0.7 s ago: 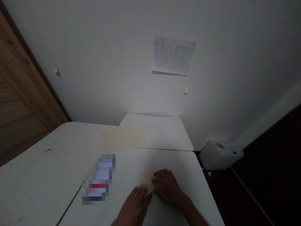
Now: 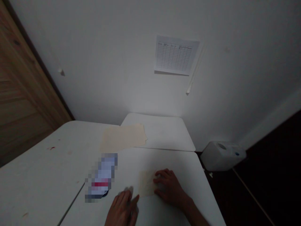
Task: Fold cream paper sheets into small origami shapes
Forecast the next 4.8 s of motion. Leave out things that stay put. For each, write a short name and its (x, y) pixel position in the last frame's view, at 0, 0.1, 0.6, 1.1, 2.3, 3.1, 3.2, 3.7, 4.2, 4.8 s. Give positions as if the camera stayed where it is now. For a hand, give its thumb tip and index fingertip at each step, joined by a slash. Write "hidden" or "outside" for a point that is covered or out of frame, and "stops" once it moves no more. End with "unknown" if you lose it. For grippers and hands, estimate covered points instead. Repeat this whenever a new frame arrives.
left hand: (134, 207)/(140, 198) (135, 205)/(140, 198) (144, 189)/(154, 177) (144, 188)/(153, 176) (145, 189)/(148, 176) (144, 200)/(150, 188) (144, 199)/(150, 188) (146, 194)/(149, 190) (138, 194)/(142, 188) (141, 191)/(143, 191)
right hand: (156, 193)/(154, 183) (156, 193)/(154, 183) (157, 193)/(154, 182) (156, 191)/(155, 186) (156, 182)/(151, 173) (156, 179)/(152, 172) (157, 181)/(152, 177) (158, 190)/(154, 190) (159, 187)/(156, 188) (161, 187)/(158, 189)

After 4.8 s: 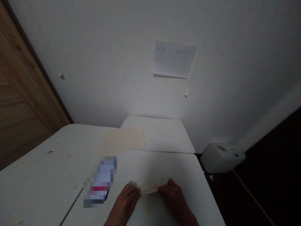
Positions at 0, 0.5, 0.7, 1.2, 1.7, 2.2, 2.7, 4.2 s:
left hand: (141, 194)/(143, 195) (140, 189)/(140, 193) (141, 187)/(140, 191) (141, 186)/(139, 190) (141, 186)/(139, 189) (139, 188)/(138, 190) (135, 201)/(141, 193) (147, 188)/(151, 179)
right hand: (162, 190)/(158, 193) (161, 188)/(159, 184) (159, 186)/(158, 182) (160, 185)/(158, 179) (160, 187)/(156, 184) (150, 196)/(146, 192) (151, 195)/(146, 193) (168, 196)/(162, 192)

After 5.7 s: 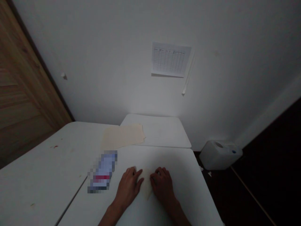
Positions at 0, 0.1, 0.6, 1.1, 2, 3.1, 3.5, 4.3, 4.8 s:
small folded cream paper: (147, 182) (146, 183) (148, 183) (148, 183) (151, 182) (150, 183) (150, 165) (151, 164) (150, 168)
left hand: (142, 178)/(143, 171) (140, 179)/(140, 173) (135, 189)/(147, 181) (139, 190)/(149, 183) (145, 179)/(148, 178) (144, 174)/(148, 168) (144, 161)/(143, 163) (145, 163)/(149, 157) (142, 169)/(147, 168)
right hand: (152, 177)/(151, 179) (153, 176)/(151, 180) (152, 177)/(150, 180) (152, 177)/(151, 179) (162, 176)/(159, 179) (162, 173)/(160, 175) (159, 163)/(158, 162) (157, 163)/(153, 162) (157, 168)/(154, 168)

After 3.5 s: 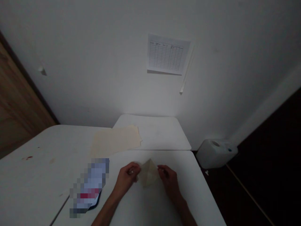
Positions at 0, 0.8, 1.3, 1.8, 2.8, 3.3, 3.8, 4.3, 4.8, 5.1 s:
left hand: (142, 169)/(140, 172) (143, 171)/(148, 163) (139, 178)/(145, 176) (139, 179)/(141, 181) (141, 175)/(140, 178) (141, 174)/(139, 178) (140, 174)/(139, 178) (140, 181)/(143, 181) (139, 186)/(143, 187) (139, 185)/(144, 185)
right hand: (159, 171)/(157, 169) (157, 171)/(153, 170) (157, 175)/(153, 175) (157, 179)/(155, 179) (157, 173)/(156, 170) (158, 173)/(156, 171) (150, 186)/(144, 180) (149, 186)/(143, 180) (149, 185)/(145, 181) (151, 184)/(147, 181)

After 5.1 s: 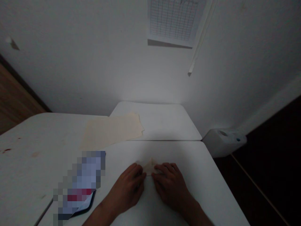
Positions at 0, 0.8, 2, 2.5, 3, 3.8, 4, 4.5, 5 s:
left hand: (142, 182)/(147, 181) (142, 181)/(147, 182) (141, 181)/(146, 182) (141, 182)/(149, 178) (141, 181)/(148, 177) (138, 186)/(148, 178) (143, 183)/(150, 178) (148, 170)/(151, 170) (149, 169)/(153, 160)
right hand: (156, 180)/(151, 177) (172, 178)/(168, 176) (152, 173)/(147, 170) (154, 175)/(148, 168) (151, 170)/(148, 168) (151, 171)/(148, 166) (152, 170)/(148, 167) (156, 167)/(154, 169) (156, 168)/(152, 160)

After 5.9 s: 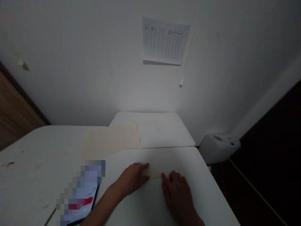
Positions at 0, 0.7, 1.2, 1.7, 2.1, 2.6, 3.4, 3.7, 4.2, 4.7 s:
small folded cream paper: (153, 173) (153, 173) (152, 173) (149, 165) (148, 163) stops
left hand: (147, 177)/(149, 164) (147, 178)/(148, 164) (147, 178)/(148, 171) (146, 172)/(150, 172) (149, 173)/(154, 169) (148, 172)/(151, 169) (147, 172)/(149, 170) stops
right hand: (166, 183)/(162, 175) (165, 183)/(161, 173) (160, 171)/(159, 173) (151, 162)/(152, 161) (149, 166)/(149, 161) stops

